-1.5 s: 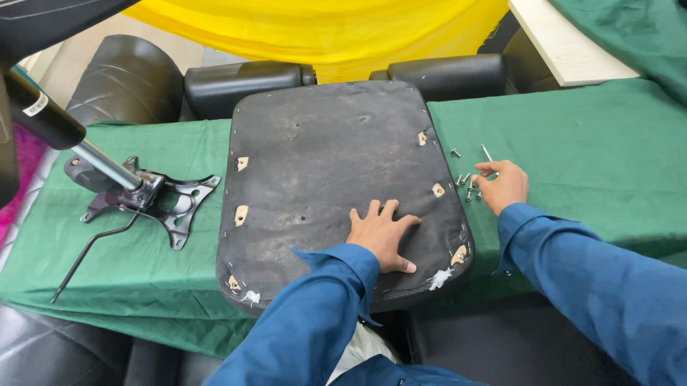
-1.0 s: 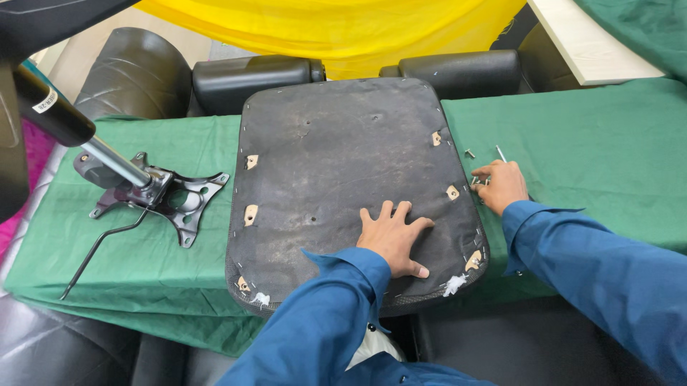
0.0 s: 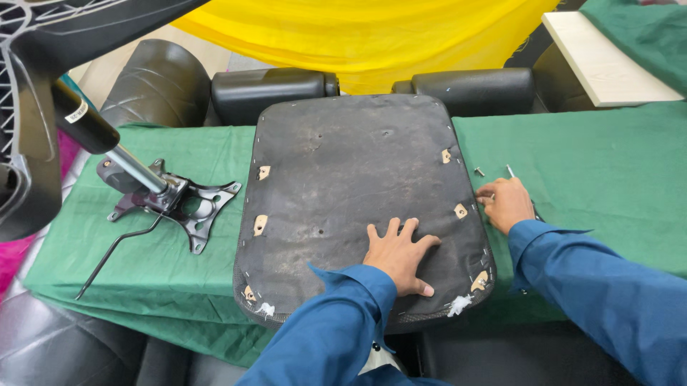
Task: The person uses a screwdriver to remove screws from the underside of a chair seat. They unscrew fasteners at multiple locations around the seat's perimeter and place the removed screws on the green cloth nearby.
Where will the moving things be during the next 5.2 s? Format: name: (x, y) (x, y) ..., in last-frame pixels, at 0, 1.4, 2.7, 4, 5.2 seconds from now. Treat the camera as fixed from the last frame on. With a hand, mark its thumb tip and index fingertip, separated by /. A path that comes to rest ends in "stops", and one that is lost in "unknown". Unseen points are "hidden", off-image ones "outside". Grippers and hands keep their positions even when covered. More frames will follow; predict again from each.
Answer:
black-handled screwdriver: (512, 174) (512, 174) (538, 152) (504, 149) (503, 163)
left hand: (430, 297)/(438, 241) (428, 273)/(437, 224) (458, 214)/(452, 198) (457, 209)/(454, 203) (452, 255)/(453, 208)
right hand: (484, 197)/(479, 191) (456, 201)/(457, 203) (562, 132)/(584, 116) (488, 132)/(494, 108) (494, 141)/(498, 110)

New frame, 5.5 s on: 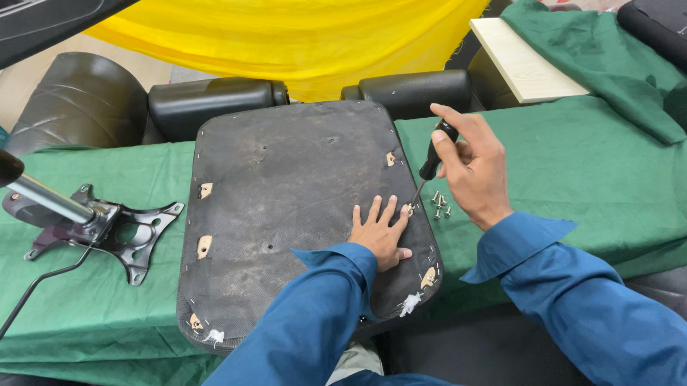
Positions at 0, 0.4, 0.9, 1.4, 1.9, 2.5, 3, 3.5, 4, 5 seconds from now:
left hand: (410, 255)/(406, 209) (411, 256)/(406, 207) (411, 258)/(406, 209) (410, 258)/(408, 212) (409, 257)/(407, 209) (413, 260)/(407, 208) (417, 269)/(407, 206) (418, 271)/(406, 207) (417, 270)/(407, 207) (420, 278)/(407, 207)
right hand: (436, 138)/(434, 109) (431, 137)/(433, 117) (412, 153)/(416, 135) (424, 150)/(426, 124) (432, 147)/(434, 123) (425, 140)/(430, 123) (427, 139)/(431, 119) (427, 142)/(431, 121) (424, 142)/(426, 120) (433, 141)/(433, 116)

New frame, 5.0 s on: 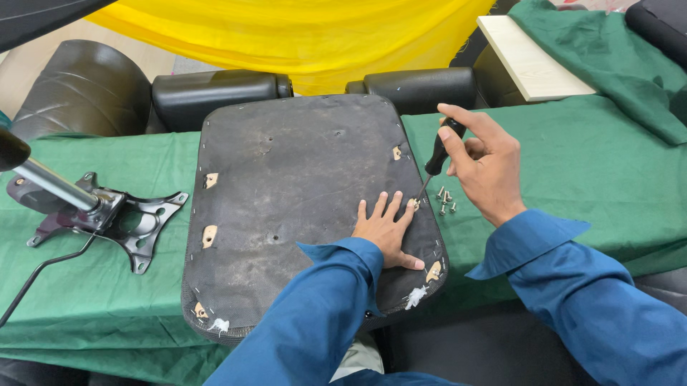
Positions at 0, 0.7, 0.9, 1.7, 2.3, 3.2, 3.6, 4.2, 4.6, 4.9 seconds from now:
small silver screw: (416, 202) (418, 202) (417, 203) (419, 201) (417, 199) (418, 195) (420, 195) (421, 191) (426, 189) (432, 190)
right hand: (441, 134)/(442, 108) (434, 135)/(439, 118) (440, 148)/(440, 116) (442, 150)/(447, 123) (439, 133)/(443, 107) (445, 130)/(442, 108) (430, 135)/(433, 107) (439, 128)/(432, 101) (450, 133)/(450, 102) (447, 132)/(452, 111)

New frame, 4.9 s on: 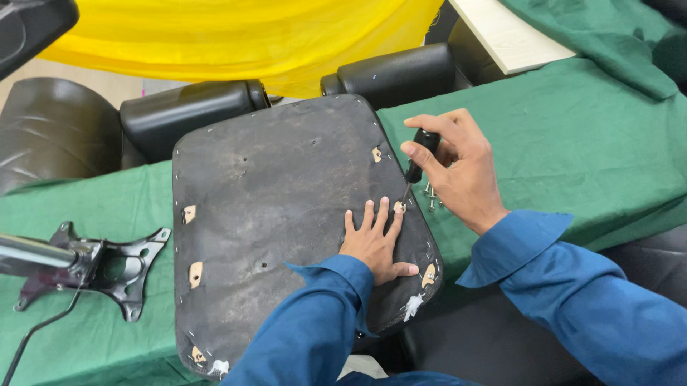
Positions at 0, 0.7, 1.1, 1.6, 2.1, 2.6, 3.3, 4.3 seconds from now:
small silver screw: (401, 205) (402, 208) (399, 207) (396, 214) (397, 218) stops
right hand: (409, 142)/(409, 119) (417, 145)/(412, 121) (411, 147)/(408, 124) (416, 150)/(410, 120) (424, 147)/(413, 116) (414, 150)/(407, 120) (427, 147)/(421, 110) (412, 146)/(410, 122)

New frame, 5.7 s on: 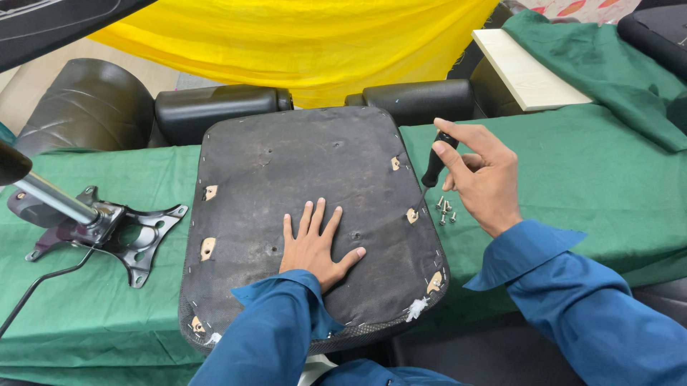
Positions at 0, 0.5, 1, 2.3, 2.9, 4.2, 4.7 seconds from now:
right hand: (437, 149)/(438, 122) (436, 149)/(436, 125) (428, 150)/(431, 133) (439, 149)/(427, 124) (433, 158)/(430, 126) (453, 150)/(448, 124) (449, 150)/(443, 128)

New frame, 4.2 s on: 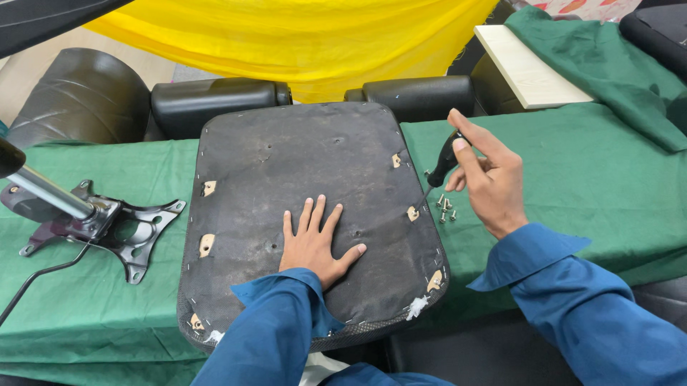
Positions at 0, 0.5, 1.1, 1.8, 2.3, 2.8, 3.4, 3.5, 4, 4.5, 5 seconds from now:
right hand: (456, 147)/(451, 120) (451, 147)/(446, 124) (441, 138)/(436, 120) (450, 147)/(443, 118) (447, 150)/(445, 123) (447, 146)/(440, 122) (426, 147)/(430, 126) (437, 144)/(435, 122) (450, 149)/(446, 122) stops

